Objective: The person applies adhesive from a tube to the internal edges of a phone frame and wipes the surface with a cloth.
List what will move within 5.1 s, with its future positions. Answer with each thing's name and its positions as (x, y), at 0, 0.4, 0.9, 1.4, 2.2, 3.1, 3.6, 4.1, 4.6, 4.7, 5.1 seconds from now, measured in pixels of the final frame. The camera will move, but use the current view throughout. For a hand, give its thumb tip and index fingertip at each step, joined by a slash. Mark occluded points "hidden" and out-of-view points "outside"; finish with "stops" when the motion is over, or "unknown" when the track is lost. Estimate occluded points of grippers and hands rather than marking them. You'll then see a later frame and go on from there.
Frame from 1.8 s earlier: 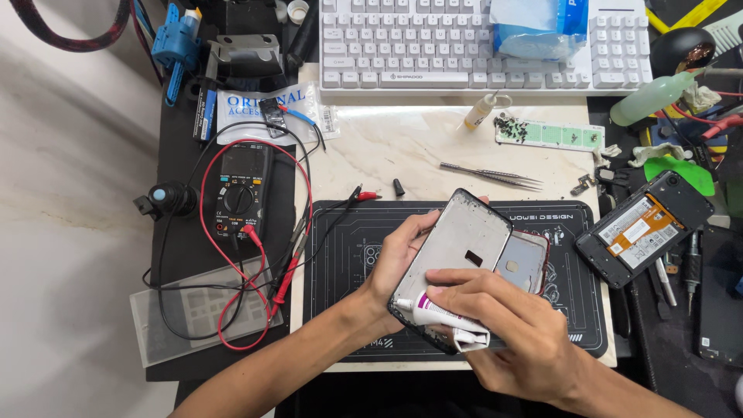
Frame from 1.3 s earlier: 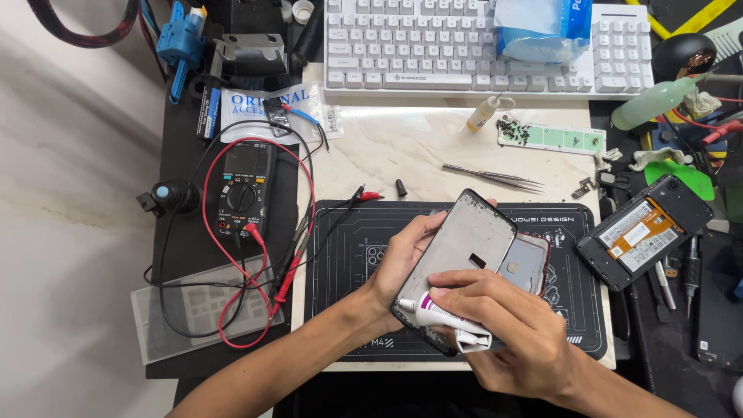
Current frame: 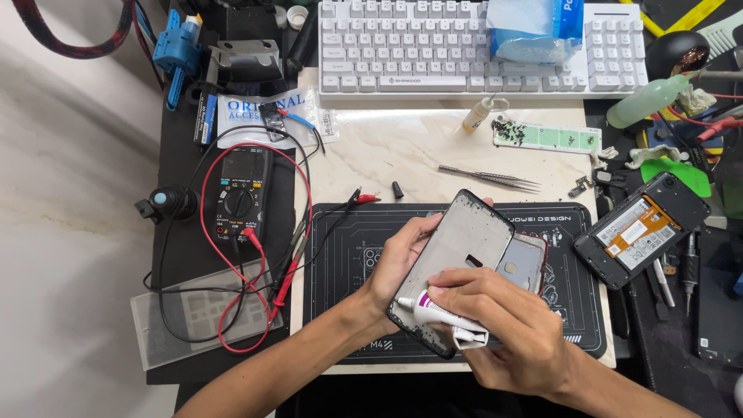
right hand: (437, 327)/(443, 297) (438, 327)/(442, 297) (439, 327)/(443, 297) (446, 328)/(445, 298) (444, 325)/(445, 293) (449, 318)/(446, 286) stops

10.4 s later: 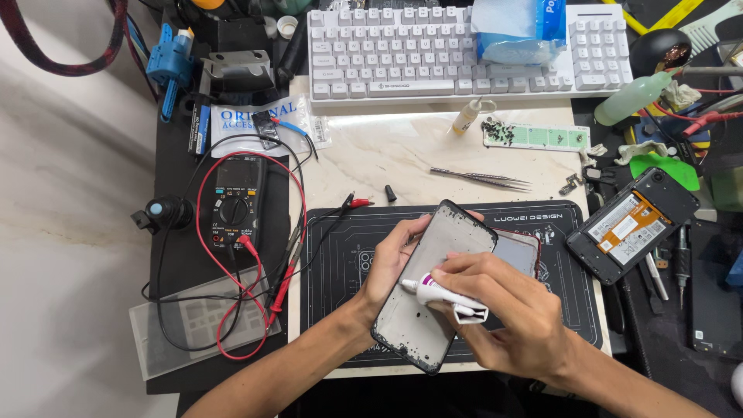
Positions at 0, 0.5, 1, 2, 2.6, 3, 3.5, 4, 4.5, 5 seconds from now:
black-edged silver phone frame: (434, 286) (435, 285) (434, 287) (432, 290) (431, 292) (431, 293) (433, 294) (432, 294) (431, 296) (432, 302)
white and purple adhesive tube: (446, 296) (446, 300) (446, 298) (447, 292) (447, 295) (448, 295) (450, 293) (452, 288) (451, 288) (558, 181)
left hand: (423, 218)/(471, 242) (426, 213)/(477, 226) (424, 216)/(473, 230) (422, 217)/(469, 246) (423, 220)/(472, 244) (423, 220)/(471, 248) (424, 218)/(472, 248) (423, 217)/(476, 245) (424, 216)/(473, 246) (430, 218)/(482, 232)
right hand: (442, 307)/(439, 276) (436, 308)/(438, 276) (438, 306)/(440, 275) (447, 302)/(442, 272) (445, 302)/(443, 274) (442, 304)/(442, 275) (442, 301)/(442, 273) (447, 301)/(445, 270) (450, 300)/(446, 269) (534, 183)/(546, 172)

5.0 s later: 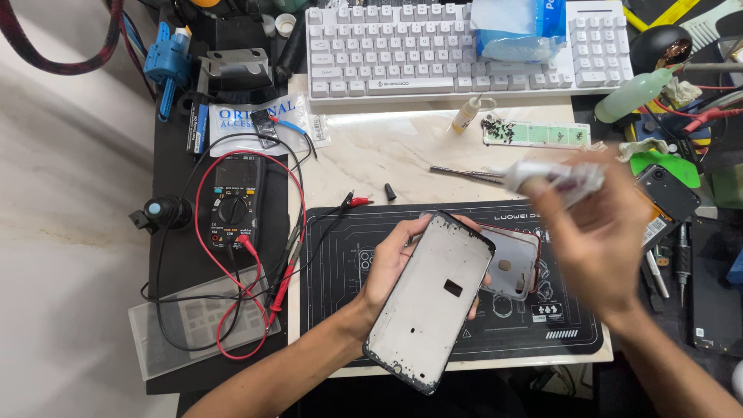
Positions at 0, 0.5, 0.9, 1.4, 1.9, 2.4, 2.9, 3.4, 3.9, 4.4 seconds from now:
black-edged silver phone frame: (428, 301) (420, 308) (410, 294) (413, 299) (428, 309) (429, 309) (418, 302) (416, 313) (402, 284) (399, 275)
white and purple adhesive tube: (553, 179) (507, 208) (514, 213) stops
metal tweezers: (478, 175) (478, 175) (478, 175) (556, 145) (481, 205) (482, 211) (577, 150) (600, 123) (527, 164) (521, 173)
left hand: (426, 217)/(478, 230) (419, 224)/(472, 237) (407, 211)/(463, 226) (410, 212)/(463, 225) (428, 219)/(486, 250) (426, 225)/(483, 235) (415, 214)/(468, 228) (407, 211)/(470, 229) (389, 195)/(446, 208) (390, 192)/(444, 204)
right hand: (530, 181)/(541, 169) (507, 199)/(508, 190) (499, 179)/(500, 167) (519, 157)/(528, 135) (481, 218)/(486, 188) (485, 221)/(484, 192) (571, 170)/(567, 137) (587, 148)/(576, 111) (527, 177)/(533, 156) (530, 201)/(522, 184)

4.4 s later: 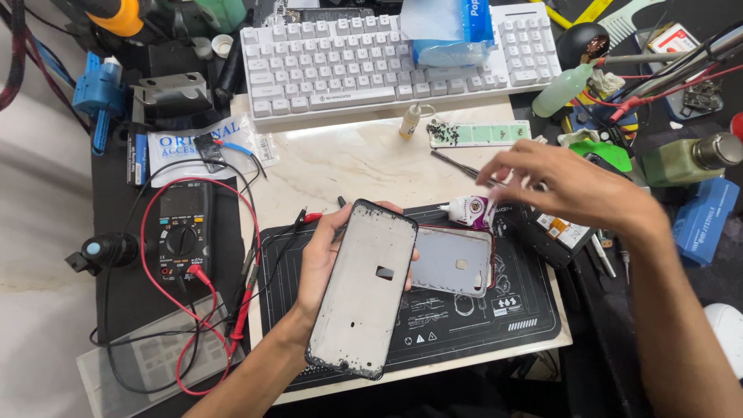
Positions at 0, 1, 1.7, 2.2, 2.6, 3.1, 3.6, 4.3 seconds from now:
black-edged silver phone frame: (363, 288) (368, 294) (378, 309) stops
white and purple adhesive tube: (471, 211) (451, 216) (403, 295) (398, 304) (396, 308) (396, 309) (399, 302) (400, 296)
left hand: (347, 206)/(402, 212) (348, 203)/(400, 218) (364, 216)/(409, 231) stops
right hand: (486, 200)/(477, 183) (469, 242)/(474, 200) (422, 310)/(390, 270) (410, 312)/(390, 281) (405, 316)/(385, 284) (410, 317)/(390, 288) (409, 311)/(390, 279) (413, 309)/(392, 275)

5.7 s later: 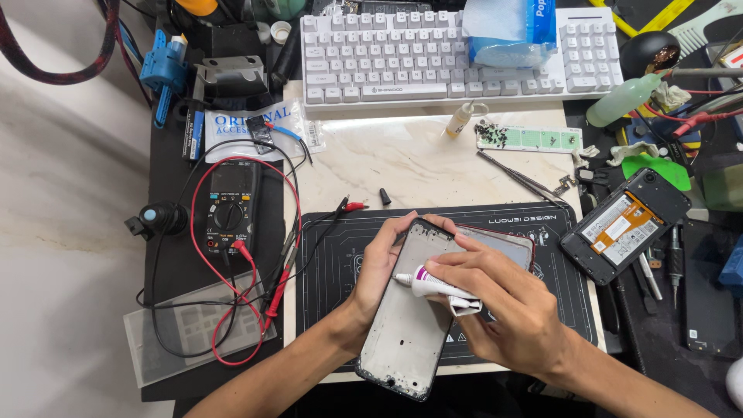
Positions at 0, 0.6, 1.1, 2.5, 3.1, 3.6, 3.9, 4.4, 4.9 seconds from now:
black-edged silver phone frame: (411, 309) (412, 310) (411, 311) (416, 314) (416, 321) stops
white and purple adhesive tube: (441, 287) (442, 284) (442, 283) (476, 236) (465, 243) stops
left hand: (409, 214)/(454, 232) (410, 215)/(455, 232) (411, 213)/(459, 232) (412, 215)/(475, 266) stops
right hand: (452, 299)/(435, 266) (452, 296)/(436, 262) (453, 294)/(437, 263) (466, 249)/(469, 215) (462, 257)/(462, 221) (457, 256)/(461, 222) (459, 257)/(461, 222) (460, 261)/(460, 224) (459, 264)/(457, 228)

